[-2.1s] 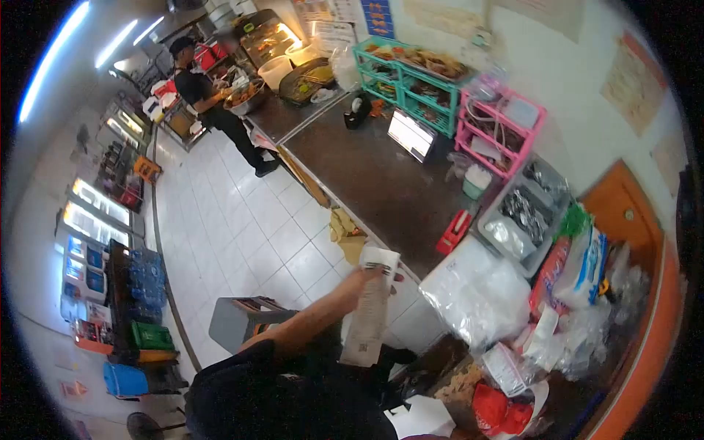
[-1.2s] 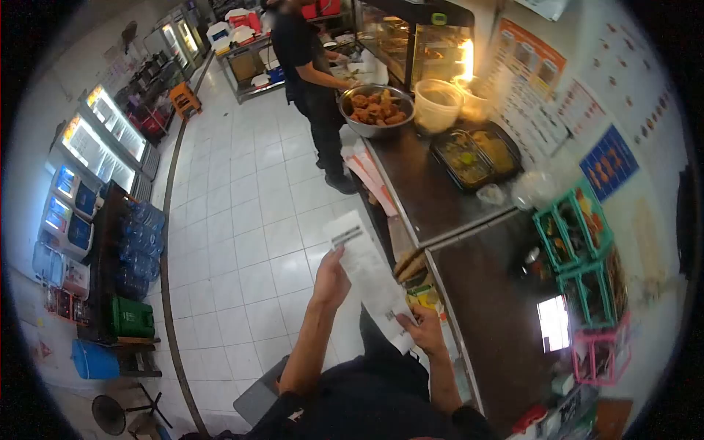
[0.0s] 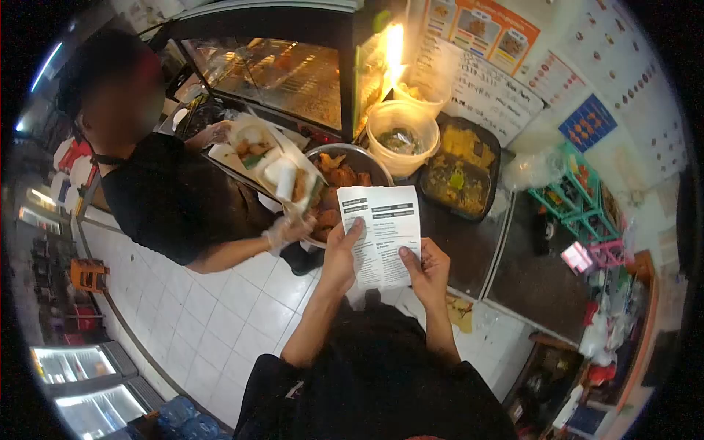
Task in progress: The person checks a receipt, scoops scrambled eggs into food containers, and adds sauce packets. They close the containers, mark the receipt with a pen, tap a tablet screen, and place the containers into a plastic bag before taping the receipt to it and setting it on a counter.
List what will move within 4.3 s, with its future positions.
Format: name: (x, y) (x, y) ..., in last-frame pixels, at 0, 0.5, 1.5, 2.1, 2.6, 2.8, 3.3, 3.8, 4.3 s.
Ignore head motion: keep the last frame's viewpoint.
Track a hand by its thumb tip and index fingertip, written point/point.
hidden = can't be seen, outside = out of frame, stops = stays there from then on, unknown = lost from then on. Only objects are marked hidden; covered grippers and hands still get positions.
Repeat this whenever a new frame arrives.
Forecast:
bunch of white order slips: (381, 235) (347, 102) (311, 34) (286, 35) (252, 33) (275, 25) (264, 29) (264, 29) hidden
long white printed receipt: hidden hidden hidden hidden hidden (444, 278) (444, 278) (444, 278) (526, 267)
white takeaway box with rice and chicken: (288, 181) (288, 181) (288, 181) (288, 181) (288, 181) (288, 181) (433, 233) (453, 249) (469, 254)
white takeaway box with rice and chicken: (251, 143) (251, 143) (251, 143) (251, 143) (251, 143) (251, 143) (489, 250) (519, 264) (508, 270)
left hand: (360, 218)/(373, 214) (328, 53)/(328, 49) (322, 4)/(317, 0) (304, 2)/outside (286, 17)/(284, 11) (309, 7)/outside (422, 217)/(419, 201) (435, 249)/(433, 250) (492, 263)/(489, 262)
right hand: (401, 249)/(402, 244) (356, 90)/(357, 82) (320, 28)/(325, 32) (372, 101)/(379, 88) (420, 276)/(419, 268) (449, 286)/(446, 286) (485, 272)/(487, 275) (521, 269)/(522, 271) (535, 272)/(537, 271)

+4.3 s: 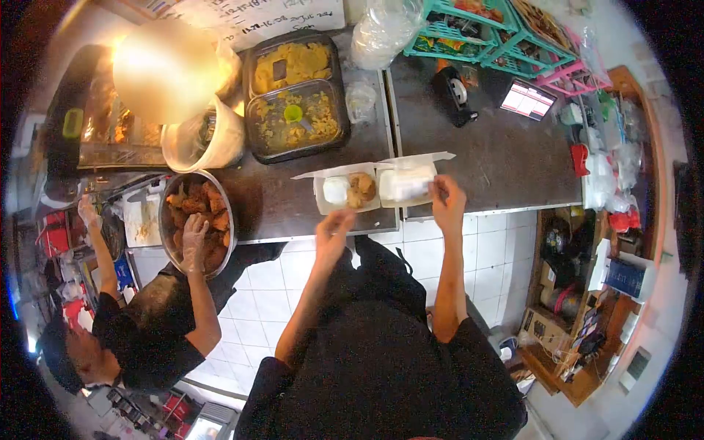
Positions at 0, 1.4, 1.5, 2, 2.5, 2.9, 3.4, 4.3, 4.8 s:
long white printed receipt: (411, 186) (248, 238) (251, 245) (251, 245) (214, 220) (171, 203) (172, 187) (188, 194) (232, 211)
black mesh food cover: (295, 96) (295, 96) (295, 96) (295, 96) (295, 96) (295, 96) (289, 95) (254, 13) (262, 18)
small green scoop: (293, 112) (293, 112) (293, 112) (293, 112) (293, 112) (293, 112) (293, 112) (293, 112) (303, 138)
left hand: (347, 216)/(348, 211) (213, 226)/(226, 199) (214, 235)/(230, 196) (206, 232)/(225, 181) (176, 207)/(191, 166) (152, 194)/(163, 165) (154, 178)/(167, 151) (167, 185)/(177, 162) (225, 201)/(234, 187)
right hand: (432, 186)/(435, 183) (300, 267)/(300, 262) (301, 267)/(300, 261) (300, 267)/(306, 257) (259, 249)/(264, 238) (336, 115)/(342, 118) (308, 128)/(303, 137) outside (301, 147)/(312, 141)

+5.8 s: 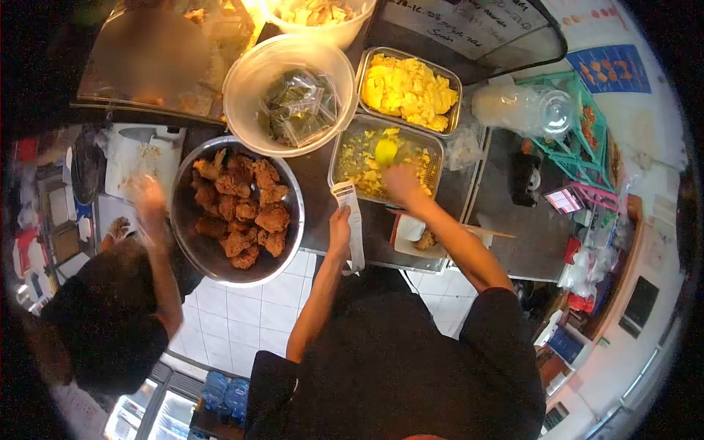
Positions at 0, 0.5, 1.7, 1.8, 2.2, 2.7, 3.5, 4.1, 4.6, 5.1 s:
long white printed receipt: (351, 224) (350, 226) (343, 227) (343, 227) (342, 233) (350, 224) (346, 228) (346, 249) (372, 259) (436, 262)
small green scoop: (385, 152) (420, 170) (365, 164) (370, 142) (421, 112) (373, 99) (401, 93) (508, 255) (475, 258) (488, 263)
left hand: (347, 208)/(355, 207) (348, 209)/(356, 206) (336, 209)/(344, 210) (334, 210)/(342, 211) (333, 215)/(341, 213) (342, 206)/(352, 206) (337, 210)/(345, 208) (337, 227)/(347, 220) (370, 240)/(372, 226) (436, 235)/(448, 211)
right hand: (388, 178)/(387, 172) (406, 188)/(410, 186) (373, 174)/(376, 174) (373, 171)/(374, 168) (412, 144)/(411, 142) (380, 116)/(378, 114) (412, 97)/(416, 105) (519, 268)/(516, 271) (469, 273)/(469, 273) (479, 276)/(477, 278)

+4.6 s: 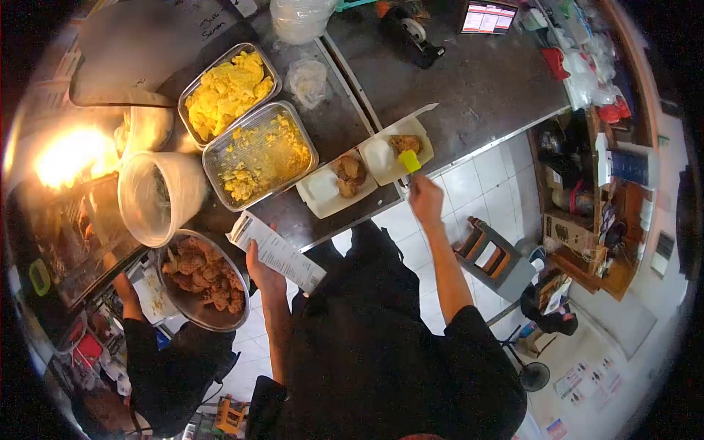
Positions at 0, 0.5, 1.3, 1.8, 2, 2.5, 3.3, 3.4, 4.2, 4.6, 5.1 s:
long white printed receipt: (276, 252) (255, 239) (199, 279) (215, 272) (210, 273) (216, 274) (242, 236) (246, 238) (221, 256) (188, 285) (164, 311)
small green scoop: (409, 162) (420, 156) (225, 109) (218, 127) (220, 122) (215, 116) (346, 202) (342, 199) (336, 178) (211, 130) (211, 130)
left hand: (252, 242)/(258, 226) (217, 226)/(233, 188) (172, 277)/(180, 241) (195, 266)/(202, 238) (192, 268)/(196, 240) (196, 268)/(201, 241) (207, 223)/(219, 190) (212, 223)/(224, 190) (189, 248)/(198, 213) (160, 281)/(164, 246) (150, 315)/(143, 288)
right hand: (416, 181)/(417, 181) (420, 180)/(420, 183) (222, 110)/(227, 110) (218, 138)/(222, 134) (215, 125)/(222, 119) (217, 107)/(221, 108) (363, 205)/(363, 207) (356, 207)/(356, 209) (352, 183)/(350, 186) (210, 120)/(215, 114) (174, 196)/(174, 192)

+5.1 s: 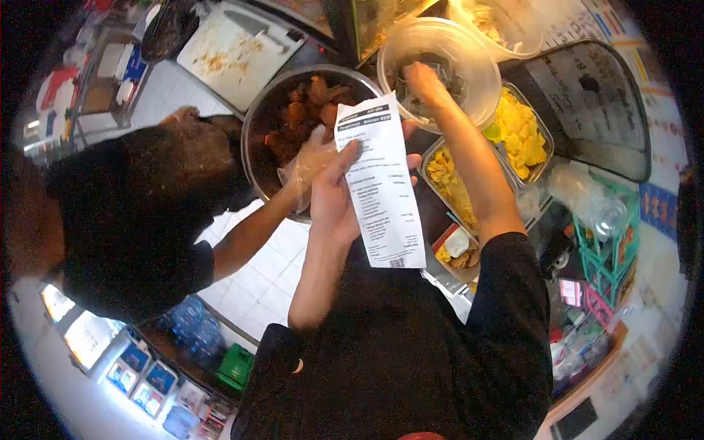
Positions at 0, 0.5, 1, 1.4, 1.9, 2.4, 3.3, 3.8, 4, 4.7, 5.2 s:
long white printed receipt: (382, 181) (384, 179) (394, 190) (429, 215) (445, 224) (389, 200) (419, 238) (483, 297) (513, 304) (534, 320) (493, 351)
clear packet of green sauce: hidden (431, 74) (501, 107) (479, 283) (466, 248) hidden hidden hidden hidden hidden hidden
clear packet of green sauce: hidden hidden hidden hidden hidden (415, 69) (511, 127) (498, 281) (495, 274) stops
left hand: (352, 143)/(390, 120) (354, 136)/(396, 116) (360, 145)/(397, 118) (424, 163)/(450, 141) (436, 184)/(464, 169) (363, 158)/(402, 138) (412, 199)/(433, 174) (498, 271)/(509, 260) (533, 280)/(540, 274) (551, 299)/(558, 291) (500, 342)/(505, 322)
right hand: (413, 82)/(413, 79) (431, 80)/(433, 73) (508, 90)/(496, 80) (473, 289)/(479, 275) (460, 240)/(467, 244) (411, 85)/(409, 84) (511, 146)/(513, 140) (491, 292)/(494, 288) (485, 282)/(489, 277) (530, 341)/(532, 338) (630, 247)/(631, 247)

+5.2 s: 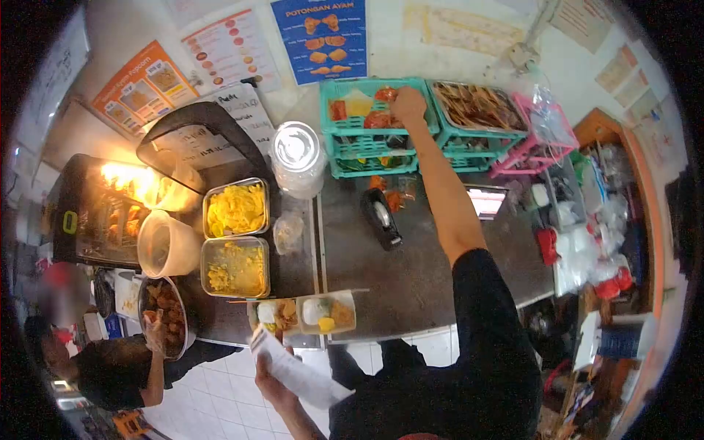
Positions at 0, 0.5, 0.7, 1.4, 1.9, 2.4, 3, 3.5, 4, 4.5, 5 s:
long white printed receipt: (297, 372) (309, 376) (316, 365) (308, 381) (301, 391) (295, 374) (274, 397) (265, 376) (270, 361) (303, 338) (396, 292)
orange sauce packet: (338, 110) (338, 110) (338, 110) (339, 110) (338, 86) (377, 116) (345, 335) (306, 313) stops
left hand: (258, 357)/(266, 338) (271, 368)/(273, 349) (278, 357)/(284, 336) (271, 372)/(275, 352) (264, 384)/(263, 366) (259, 363)/(269, 346) (240, 389)/(244, 368) (232, 364)/(243, 341) (236, 346)/(250, 317) (270, 320)/(291, 292) (351, 319)/(345, 304)
right hand: (394, 100)/(400, 96) (377, 94)/(382, 89) (343, 104)/(346, 97) (339, 96)/(346, 97) (349, 71)/(347, 76) (382, 92)/(384, 97) (350, 316)/(352, 311) (321, 329)/(314, 318) (380, 324)/(380, 314) (386, 322)/(385, 311) (399, 292)/(399, 293)

